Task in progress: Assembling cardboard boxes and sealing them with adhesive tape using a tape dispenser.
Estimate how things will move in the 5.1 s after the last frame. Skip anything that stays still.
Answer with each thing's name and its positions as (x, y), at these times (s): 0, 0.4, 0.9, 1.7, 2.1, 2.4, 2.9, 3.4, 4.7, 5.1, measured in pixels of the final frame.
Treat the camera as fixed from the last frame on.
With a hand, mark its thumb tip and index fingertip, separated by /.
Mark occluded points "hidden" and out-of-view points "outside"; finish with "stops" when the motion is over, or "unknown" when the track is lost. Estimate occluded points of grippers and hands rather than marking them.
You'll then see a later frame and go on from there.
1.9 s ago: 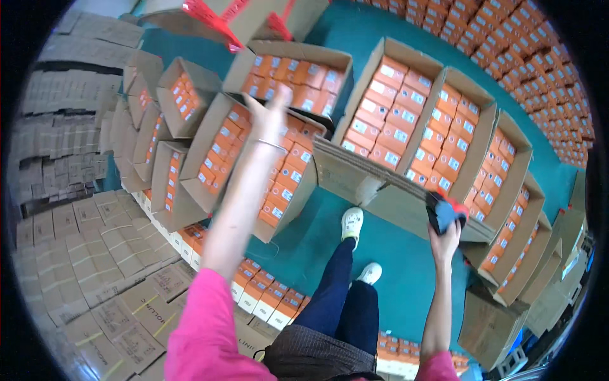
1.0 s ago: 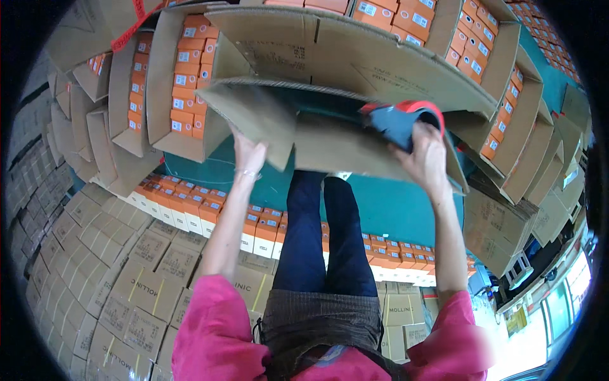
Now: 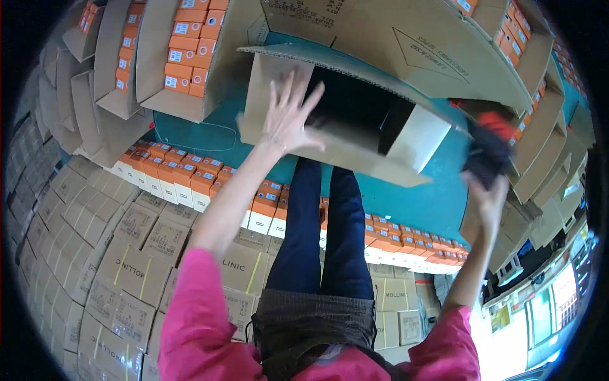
red and black tape dispenser: (488, 150) (416, 156) (340, 124) (320, 111) (396, 168) (434, 178) (412, 227) (374, 190) (399, 34) (443, 205)
brown cardboard box: (343, 119) (351, 111) (348, 101) (343, 104) (343, 115) (359, 123) (425, 149) (380, 132) (345, 108) (362, 114)
left hand: (321, 147)/(323, 83) (327, 123)/(279, 99) (294, 104)/(296, 85) (260, 75)/(260, 76) (263, 85)/(259, 82) (274, 82)/(253, 66) (427, 211)/(425, 208) (436, 94)/(431, 82) (261, 126)/(259, 123) (316, 114)/(282, 88)
right hand: (463, 174)/(472, 156) (402, 172)/(419, 162) (339, 144)/(353, 135) (311, 124)/(343, 128) (389, 185)/(406, 182) (424, 182)/(438, 193) (407, 245)/(414, 234) (375, 183)/(366, 197) (376, 46)/(403, 53) (455, 189)/(444, 183)

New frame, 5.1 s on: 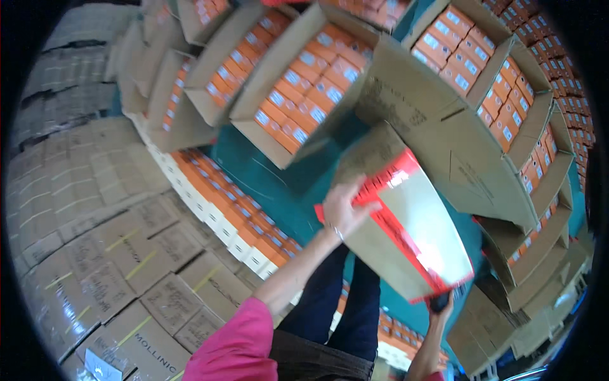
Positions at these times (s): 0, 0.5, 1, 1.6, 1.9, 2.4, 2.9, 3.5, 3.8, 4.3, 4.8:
red and black tape dispenser: (439, 301) (572, 286) (519, 158) (482, 209) (491, 232) (433, 229) (533, 212) (442, 226) (402, 200) (402, 206) (385, 179)
brown cardboard box: (400, 214) hidden outside outside stops
brown cardboard box: (442, 133) (442, 133) (442, 133) (435, 171) (424, 199) (397, 209) (411, 195) (408, 191) (418, 184) (416, 183) (406, 195)

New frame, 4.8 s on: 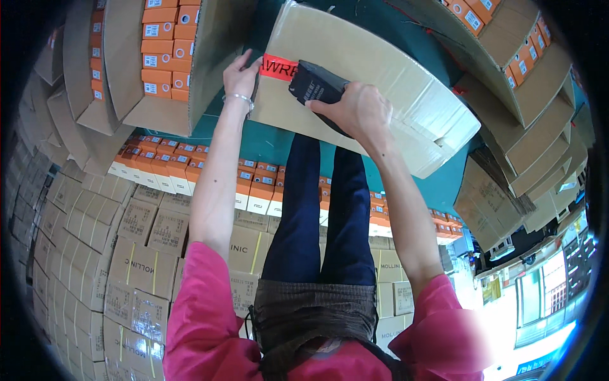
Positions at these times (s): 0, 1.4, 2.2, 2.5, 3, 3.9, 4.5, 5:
red and black tape dispenser: (322, 90) (417, 219) (422, 213) (416, 172) outside (462, 109) (491, 197) (419, 240)
brown cardboard box: (366, 88) (357, 85) (357, 85) (357, 85) (375, 84) (356, 100) hidden hidden
left hand: (259, 56)/(250, 51) (471, 171)/(467, 167) (446, 186)/(433, 184) (306, 189)/(309, 181) (275, 100)/(272, 101) outside unknown
right hand: (313, 106)/(346, 105) (413, 235)/(413, 225) (415, 225)/(416, 217) (422, 203)/(438, 169) (339, 1)/outside (441, 225)/(434, 230) (490, 205)/(476, 194) (335, 263)/(329, 258)

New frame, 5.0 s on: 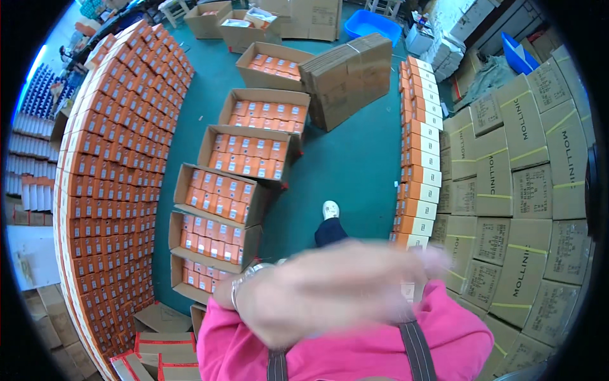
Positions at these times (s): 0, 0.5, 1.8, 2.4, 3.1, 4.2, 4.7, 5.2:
red and black tape dispenser: (352, 219) (402, 220) (353, 49) (378, 103) (361, 121) (288, 120) (301, 124) hidden
bundle of flat cardboard boxes: (347, 81) (347, 81) (353, 75) (369, 112) (353, 139) (340, 168) (342, 161) (342, 161)
white plastic strap: (357, 50) (357, 50) (357, 46) (379, 73) (376, 112) (321, 148) (325, 146) (327, 150)
left hand: (341, 356)/(405, 295) (501, 77)/(508, 84) (346, 78)/(331, 59) (382, 120)/(373, 106) (371, 136)/(362, 130) (337, 148)/(339, 153) (336, 158)/(336, 161) (335, 164)/(336, 165)
right hand: (404, 258)/(406, 259) (400, 211)/(402, 217) (355, 44)/(357, 41) (378, 94)/(380, 94) (364, 119)/(364, 117) (291, 123)/(289, 120) (331, 150)/(331, 152) (330, 163)/(332, 164)

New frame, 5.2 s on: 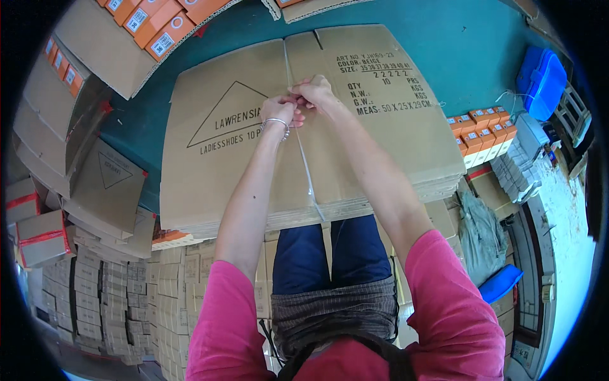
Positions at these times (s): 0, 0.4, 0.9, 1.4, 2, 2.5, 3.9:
red and black tape dispenser: hidden hidden hidden hidden hidden outside (366, 129)
white plastic strap: (295, 114) (297, 115) (299, 117) (299, 117) (300, 171) (220, 257) hidden
left hand: (294, 104)/(294, 103) (296, 104)/(296, 97) (298, 102)/(298, 91) (294, 104)/(294, 87) (289, 91)/(293, 89) (210, 323)/(210, 321) (205, 162)/(162, 177)
right hand: (291, 89)/(292, 90) (290, 95)/(291, 88) (297, 87)/(293, 83) (295, 87)/(291, 82) (337, 43)/(338, 48) outside (371, 177)/(364, 151)

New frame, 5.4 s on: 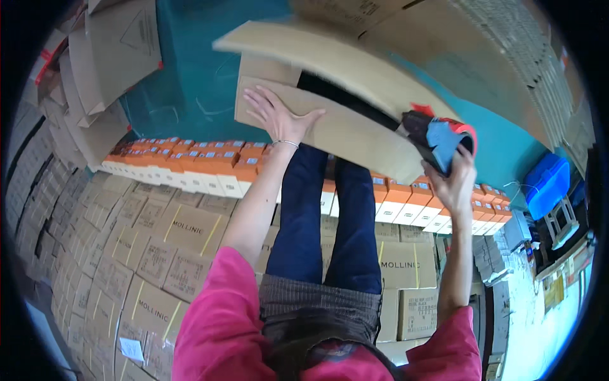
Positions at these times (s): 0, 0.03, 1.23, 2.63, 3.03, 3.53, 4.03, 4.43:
red and black tape dispenser: (441, 140) (430, 144) (323, 107) (411, 219) (377, 172) (400, 207) outside (265, 7)
brown cardboard box: (343, 105) (342, 100) (351, 97) (351, 97) (350, 104) (351, 97) (351, 97) (312, 97)
left hand: (323, 108)/(261, 78) (322, 111)/(255, 88) (235, 75)/(233, 77) (435, 193)/(437, 191) (429, 73)/(426, 73) (422, 160)/(416, 158) (195, 157)/(213, 145) (242, 119)/(245, 131)
right hand: (436, 155)/(447, 144) (421, 164)/(432, 151) (316, 125)/(349, 127) (401, 241)/(411, 226) (375, 168)/(366, 183) (391, 225)/(399, 216) outside (256, 18)/(258, 3)

